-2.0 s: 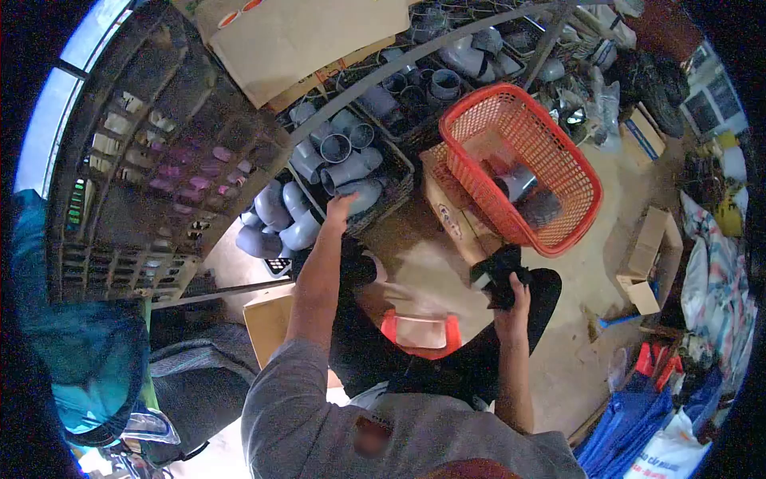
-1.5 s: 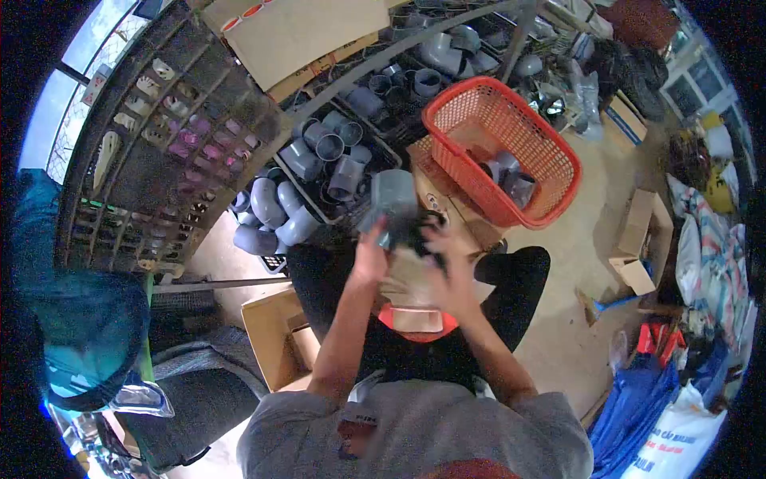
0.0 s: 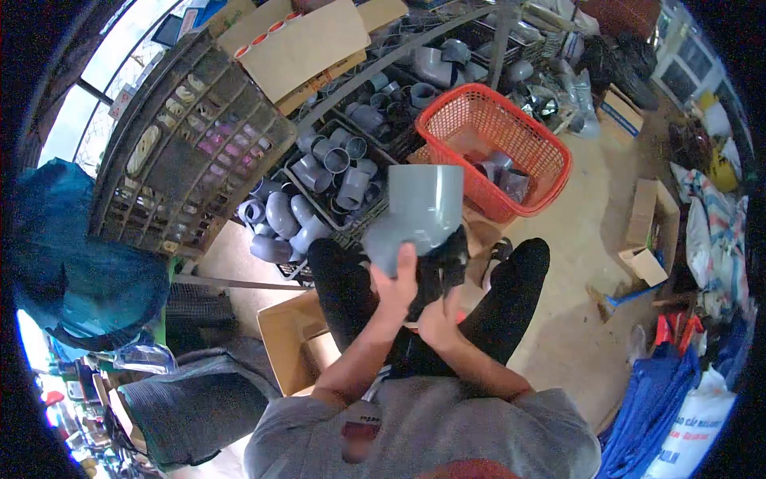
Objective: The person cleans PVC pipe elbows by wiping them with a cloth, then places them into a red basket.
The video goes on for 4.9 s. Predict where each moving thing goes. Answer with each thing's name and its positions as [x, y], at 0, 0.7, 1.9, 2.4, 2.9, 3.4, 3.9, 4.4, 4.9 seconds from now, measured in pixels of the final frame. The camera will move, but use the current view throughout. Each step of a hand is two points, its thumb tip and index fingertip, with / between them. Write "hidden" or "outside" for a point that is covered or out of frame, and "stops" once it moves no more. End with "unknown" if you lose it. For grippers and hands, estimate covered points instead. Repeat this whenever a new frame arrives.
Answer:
gray PVC pipe elbow: [416, 216] [414, 281] [441, 237] [406, 224] [379, 212] [444, 206] [457, 209] [468, 215] [451, 212]
black cloth: [440, 271] [423, 257] [469, 240] [438, 243] [431, 257] [430, 257] [427, 258] [376, 226] [419, 254]
left hand: [407, 248]/[404, 234] [427, 267]/[408, 277] [435, 249]/[425, 223] [417, 250]/[382, 209] [397, 243]/[337, 194] [398, 222]/[384, 179] [422, 246]/[421, 233] [384, 239]/[374, 223] [419, 259]/[418, 256]
right hand: [443, 265]/[449, 235] [439, 264]/[435, 252] [474, 247]/[467, 208] [434, 249]/[440, 202] [438, 249]/[432, 228] [459, 212]/[441, 194] [487, 205]/[447, 198] [480, 208]/[459, 205] [458, 222]/[455, 210]

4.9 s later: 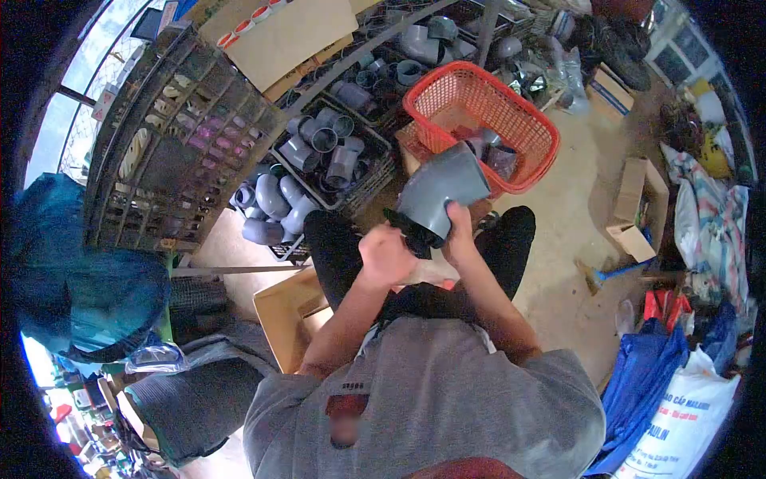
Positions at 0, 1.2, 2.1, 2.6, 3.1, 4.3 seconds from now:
gray PVC pipe elbow: [440, 192] [421, 198] [473, 182] [425, 219] [418, 236] [413, 215]
black cloth: [410, 232] hidden [416, 247] [419, 235] [410, 243] [407, 241]
left hand: [410, 237]/[410, 235] [396, 225]/[412, 192] [406, 260]/[411, 236] [450, 263]/[436, 229] [429, 265]/[424, 241] [427, 239]/[428, 224]
right hand: [448, 202]/[444, 189] [453, 213]/[435, 175] [490, 190]/[471, 163] [437, 237]/[426, 184] [434, 249]/[407, 208] [431, 235]/[402, 202]

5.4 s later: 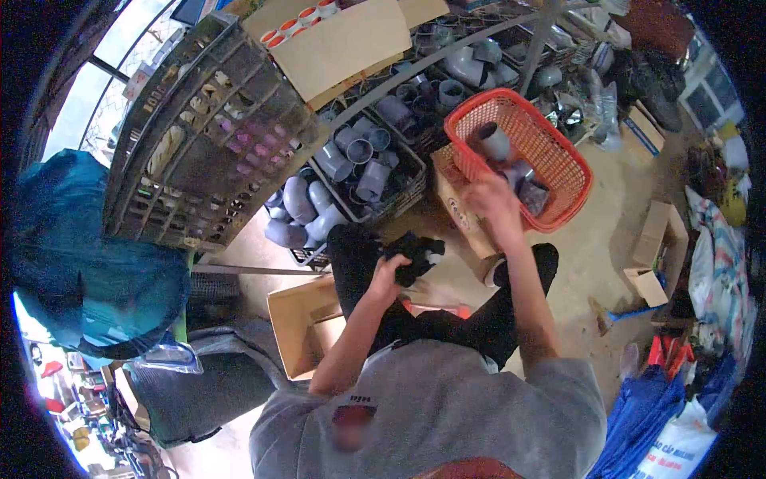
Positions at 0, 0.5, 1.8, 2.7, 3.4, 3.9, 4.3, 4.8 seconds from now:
gray PVC pipe elbow: [373, 180] [373, 180] [389, 180] [434, 235] [455, 246] [443, 257] [432, 253] [410, 224]
black cloth: [413, 256] [457, 239] [480, 216] [477, 247] [470, 257] [476, 238] [458, 256] [450, 251]
left hand: [406, 257]/[404, 250] [454, 250]/[453, 238] [397, 182]/[380, 165] [429, 249]/[412, 206] [452, 253]/[435, 204] [449, 279]/[434, 209] [420, 241]/[418, 221] [400, 230]/[391, 206]
right hand: [482, 191]/[481, 179] [474, 238]/[458, 233] [504, 217]/[492, 208] [485, 259]/[482, 220] [485, 269]/[490, 230] [489, 238]/[483, 211] [482, 258]/[482, 219] [467, 258]/[463, 234]

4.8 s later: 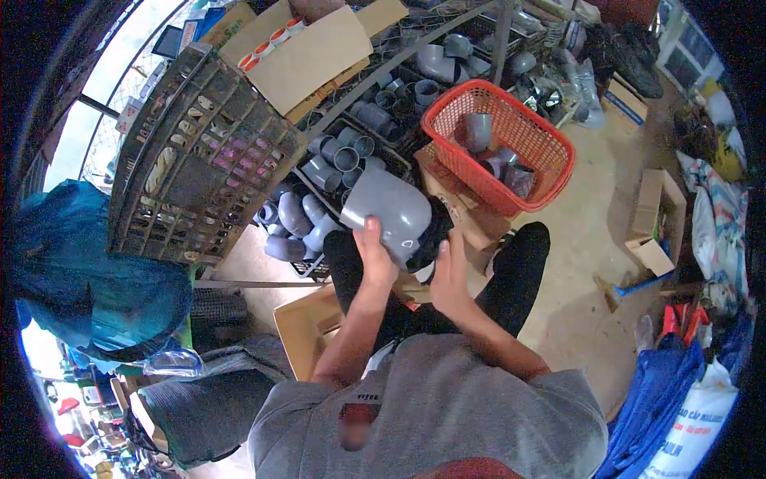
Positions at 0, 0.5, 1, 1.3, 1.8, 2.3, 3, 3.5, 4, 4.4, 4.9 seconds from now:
gray PVC pipe elbow: [389, 213] [425, 236] [425, 228] [418, 225] [417, 206] [408, 209] [425, 210] [411, 223] [387, 226] [371, 218] [397, 243]
black cloth: [432, 235] [457, 240] [455, 223] [452, 242] [454, 245] [425, 270] [436, 272] [413, 297] [413, 281] [454, 262] [443, 217]
left hand: [378, 219]/[371, 200] [416, 218]/[408, 190] [444, 236]/[410, 201] [419, 227]/[398, 194] [372, 202]/[401, 181] [361, 200]/[399, 180] [433, 219]/[411, 198] [404, 227]/[407, 209] [377, 233]/[377, 217] [376, 227]/[358, 204] [420, 265]/[389, 215]
right hand: [448, 239]/[443, 217] [465, 223]/[457, 208] [468, 210]/[453, 200] [456, 218]/[436, 215] [455, 228]/[456, 217] [412, 294]/[415, 253] [425, 274]/[426, 254] [395, 313]/[406, 259] [409, 296]/[397, 269] [470, 259]/[464, 251] [448, 225]/[433, 205]

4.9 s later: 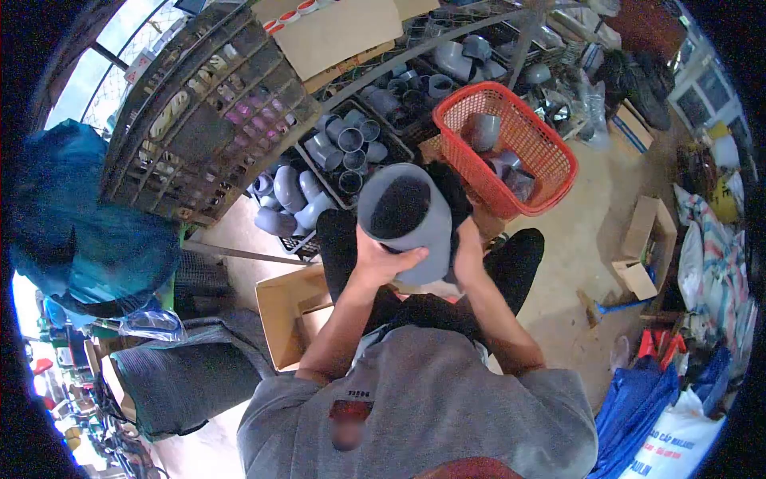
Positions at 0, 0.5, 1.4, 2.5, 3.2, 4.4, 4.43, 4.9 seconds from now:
gray PVC pipe elbow: [406, 222] [341, 223] [434, 213] [427, 230] [449, 261] [485, 265] [483, 263] [494, 235]
black cloth: [452, 204] [428, 232] [410, 250] [396, 266] [406, 283] [459, 310] [457, 307] [442, 276]
left hand: [426, 247]/[401, 192] [374, 237]/[322, 204] [389, 230]/[386, 222] [404, 271]/[415, 241] [437, 277]/[435, 259] [467, 299]/[471, 275] [464, 295]/[471, 273] [471, 299]/[474, 265]
right hand: [457, 211]/[443, 190] [430, 210]/[437, 190] [468, 228]/[451, 221] [458, 223]/[461, 196] [481, 257]/[504, 223] [494, 287]/[461, 242] [492, 284]/[463, 243] [485, 246]/[499, 231]

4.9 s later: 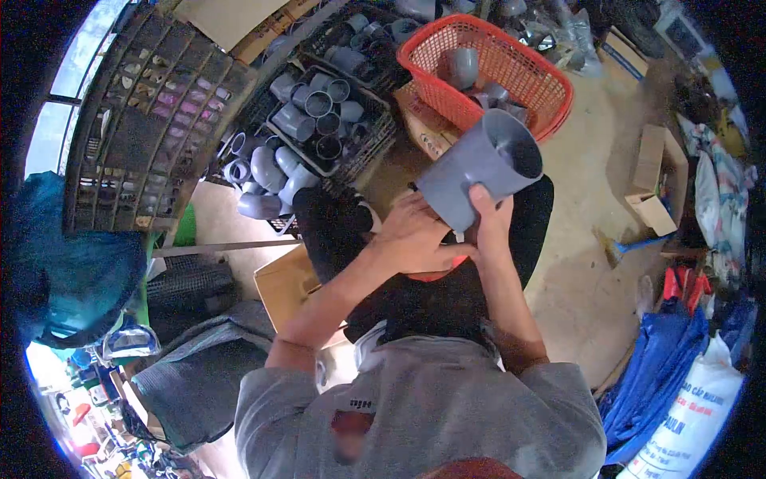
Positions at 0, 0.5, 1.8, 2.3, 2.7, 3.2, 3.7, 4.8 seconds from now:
gray PVC pipe elbow: [480, 169] [492, 166] [480, 181] [471, 163] [452, 178] [491, 81] [496, 74] [496, 74]
black cloth: [423, 229] [399, 193] [446, 138] [453, 160] [417, 145] [417, 212] [412, 201] [469, 161]
left hand: [466, 253]/[463, 210] [384, 197]/[384, 171] [451, 185]/[459, 159] [471, 243]/[475, 220] [418, 162]/[420, 136] [412, 213]/[418, 196] [400, 193]/[398, 173] [354, 121]/[357, 123]
right hand: [471, 184]/[489, 165] [490, 175]/[508, 158] [512, 165]/[499, 145] [491, 168]/[479, 143] [488, 154]/[486, 129] [509, 72]/[496, 77] [411, 205]/[409, 184] [488, 163]/[484, 150]

